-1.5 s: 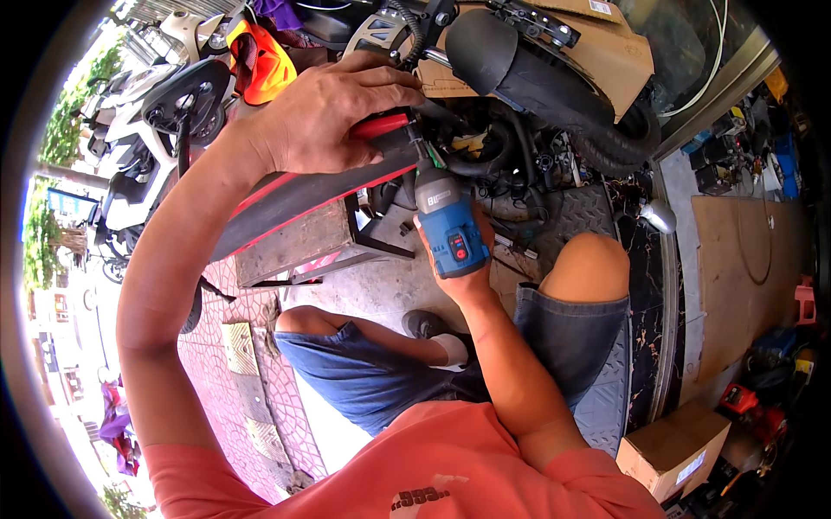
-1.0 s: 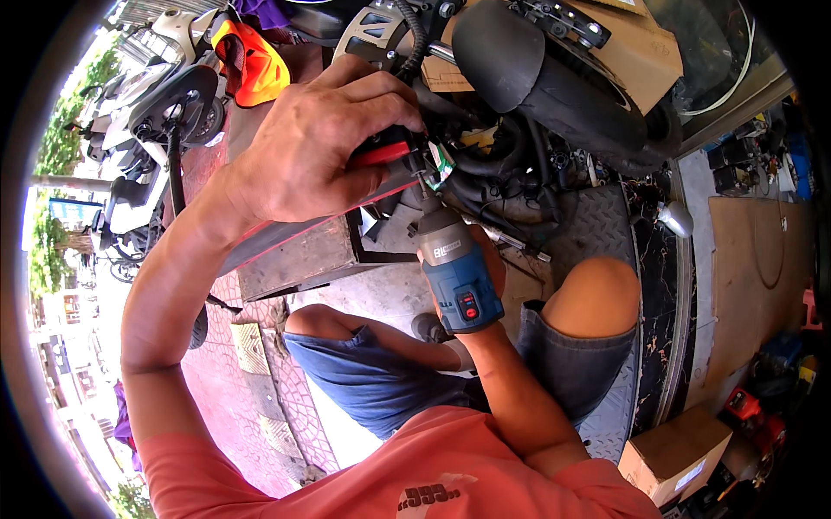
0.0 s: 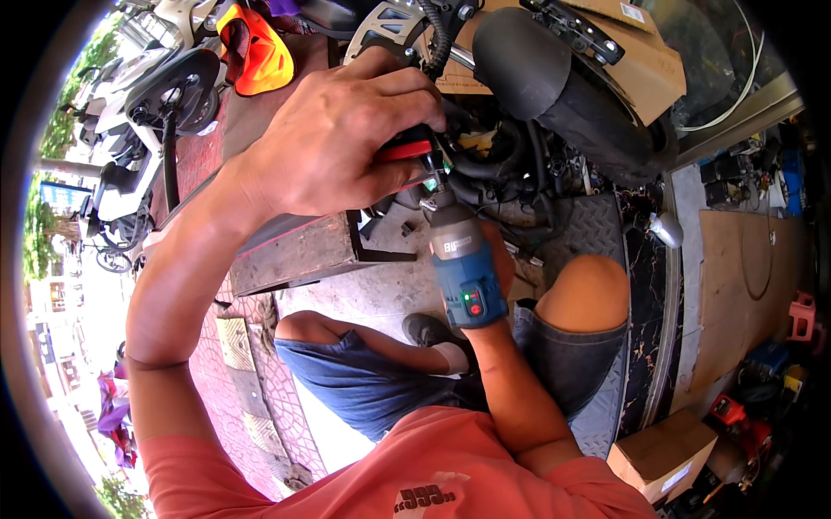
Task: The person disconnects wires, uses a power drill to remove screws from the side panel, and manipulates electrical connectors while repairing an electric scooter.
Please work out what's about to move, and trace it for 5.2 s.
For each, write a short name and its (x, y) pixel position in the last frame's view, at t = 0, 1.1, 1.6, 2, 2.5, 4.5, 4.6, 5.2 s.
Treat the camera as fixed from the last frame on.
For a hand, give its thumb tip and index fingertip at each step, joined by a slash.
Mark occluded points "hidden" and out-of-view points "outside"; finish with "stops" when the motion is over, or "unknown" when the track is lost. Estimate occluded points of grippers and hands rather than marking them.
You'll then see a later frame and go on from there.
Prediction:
blue cordless impact driver: (464, 263) (477, 237) (465, 240) (464, 249) (465, 248) (594, 361) (596, 360) hidden
black and red electric scooter: (299, 224) (315, 214) (319, 213) (317, 216) (319, 217) (304, 167) (303, 168) (299, 173)
left hand: (391, 164)/(427, 121) (398, 155)/(428, 117) (400, 150)/(431, 117) (405, 152)/(433, 117) (398, 151)/(430, 116) (201, 143)/(206, 151) stops
right hand: (434, 248)/(449, 222) (427, 245)/(448, 216) (434, 238)/(444, 229) (432, 239)/(463, 199) (427, 241)/(442, 237) (587, 373)/(605, 357) (588, 373)/(607, 358) (579, 245)/(570, 213)

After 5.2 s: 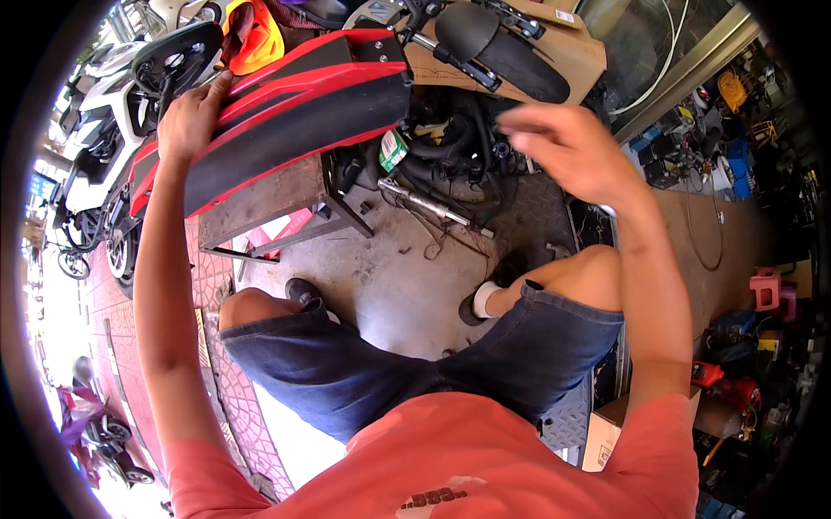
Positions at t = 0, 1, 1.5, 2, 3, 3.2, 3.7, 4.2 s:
black and red electric scooter: (292, 117) (241, 139) (246, 153) (259, 170) (239, 163) (240, 162) (248, 166) (190, 178)
left hand: (228, 72)/(218, 93) (245, 80)/(235, 103) (243, 143)/(229, 137) (143, 157)/(145, 174) (135, 175)/(134, 190) (129, 167)/(128, 184) (134, 158)/(133, 175) (138, 166)/(136, 183)
right hand: (522, 137)/(513, 124) (335, 47)/(347, 45) outside outside outside outside outside (293, 33)/(315, 17)

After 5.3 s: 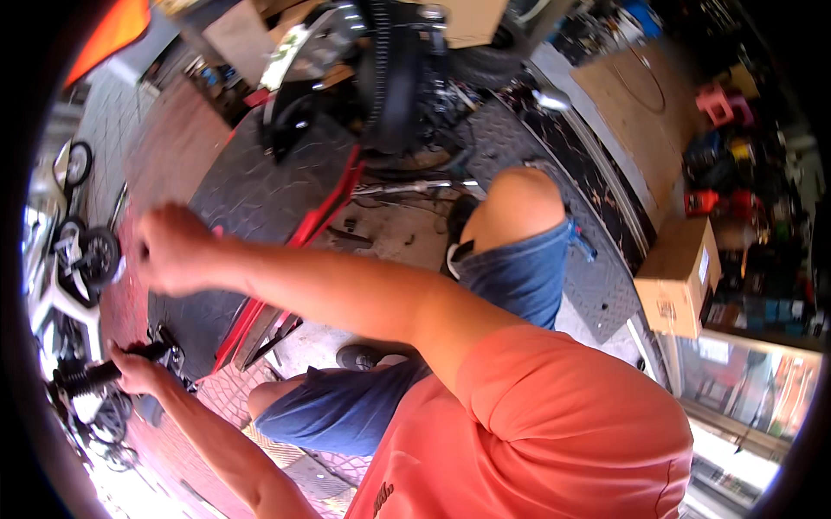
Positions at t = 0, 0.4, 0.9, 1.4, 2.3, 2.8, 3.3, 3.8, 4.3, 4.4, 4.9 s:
black and red electric scooter: (253, 214) (216, 230) stops
thin metal hex key: hidden hidden hidden hidden (526, 239) (422, 242) (366, 241) (348, 209) (380, 137) (380, 135) (344, 130)
left hand: (110, 341)/(120, 341) (219, 318)/(232, 298) (244, 296)/(251, 273) (308, 271)/(309, 256) (333, 200)/(350, 185) (349, 229)/(383, 226) (320, 235)/(352, 228) (315, 198)/(339, 198) (334, 129)/(315, 134) (328, 128)/(313, 132) (313, 132)/(303, 138)
right hand: (152, 265)/(158, 261) (255, 343)/(255, 329) (568, 191)/(567, 190) (511, 273)/(521, 273) (537, 222)/(534, 210) (436, 248)/(453, 243) (386, 242)/(403, 236) (356, 211)/(357, 207) (397, 144)/(395, 148) (396, 142)/(394, 144) (356, 131)/(361, 130)

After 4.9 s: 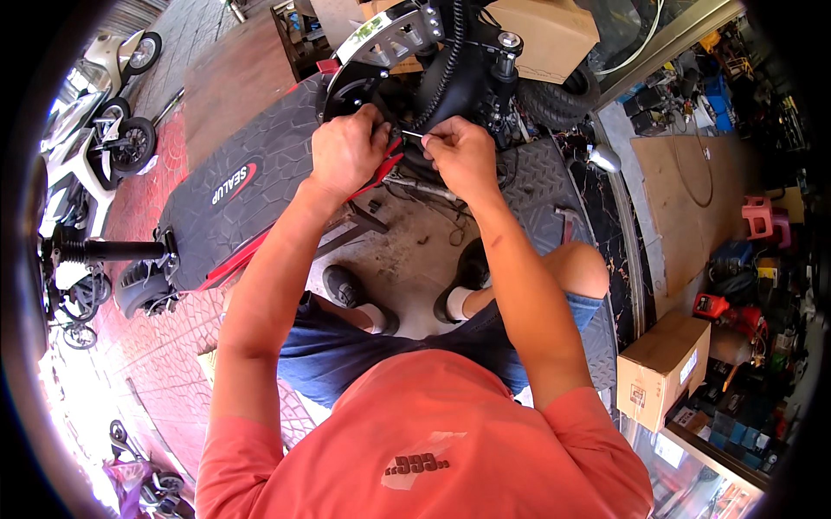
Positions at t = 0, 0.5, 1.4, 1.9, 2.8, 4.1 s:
thin metal hex key: (414, 134) (379, 126) (388, 119) (398, 120) (384, 120) (376, 125)
left hand: (386, 126)/(374, 127) (385, 126)/(377, 120) (390, 127)/(389, 121) (391, 131)/(395, 121) (387, 128)/(387, 121) (379, 127)/(383, 112)
right hand: (425, 138)/(429, 139) (386, 118)/(387, 109) (386, 105)/(396, 120) (416, 113)/(402, 116) (384, 112)/(398, 122) (399, 112)/(392, 118)

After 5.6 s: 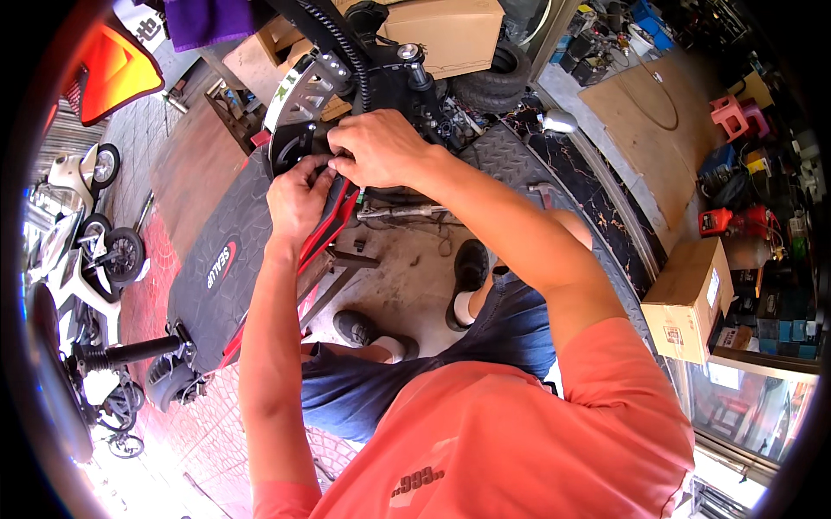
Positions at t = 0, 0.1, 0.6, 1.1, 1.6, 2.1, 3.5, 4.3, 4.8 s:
thin metal hex key: (327, 163) (328, 163) (328, 164) (328, 165) hidden hidden (323, 153) (319, 127) (319, 165)
left hand: (331, 171)/(328, 160) (332, 170)/(329, 160) (331, 171)/(328, 162) (334, 169)/(329, 161) (319, 178)/(322, 167) (305, 174)/(314, 169) (294, 161)/(308, 155) (274, 202)/(275, 191) (286, 215)/(288, 198)
right hand: (338, 165)/(348, 151) (337, 163)/(349, 148) (338, 163)/(351, 156) (337, 164)/(332, 167) (342, 176)/(330, 178) (334, 185)/(327, 180) (328, 154)/(330, 151) (321, 158)/(325, 155) (324, 167)/(327, 162)

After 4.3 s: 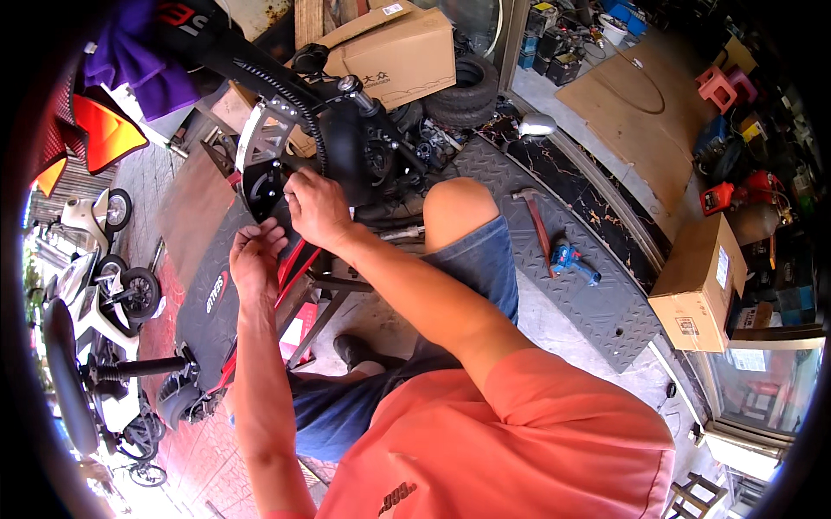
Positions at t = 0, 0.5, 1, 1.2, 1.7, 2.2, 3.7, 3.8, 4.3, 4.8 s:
thin metal hex key: (284, 166) (289, 200) (279, 210) (275, 215) (264, 228) (281, 240) (289, 247) (288, 254) (280, 251) (254, 233)
left hand: (258, 237)/(257, 226) (269, 247)/(269, 232) (266, 253)/(286, 252) (274, 269)/(292, 256) (266, 256)/(277, 240) (278, 258)/(286, 242) (287, 263)/(286, 254) (291, 265)/(290, 257) (274, 264)/(277, 258) (253, 246)/(256, 246)
right hand: (290, 193)/(292, 190) (293, 201)/(296, 197) (295, 194)/(302, 188) (291, 192)/(298, 187) (260, 212)/(266, 215) (273, 225)/(281, 228) (283, 232)/(291, 236) (280, 238)/(289, 238) (274, 236)/(281, 238) (255, 220)/(262, 219)

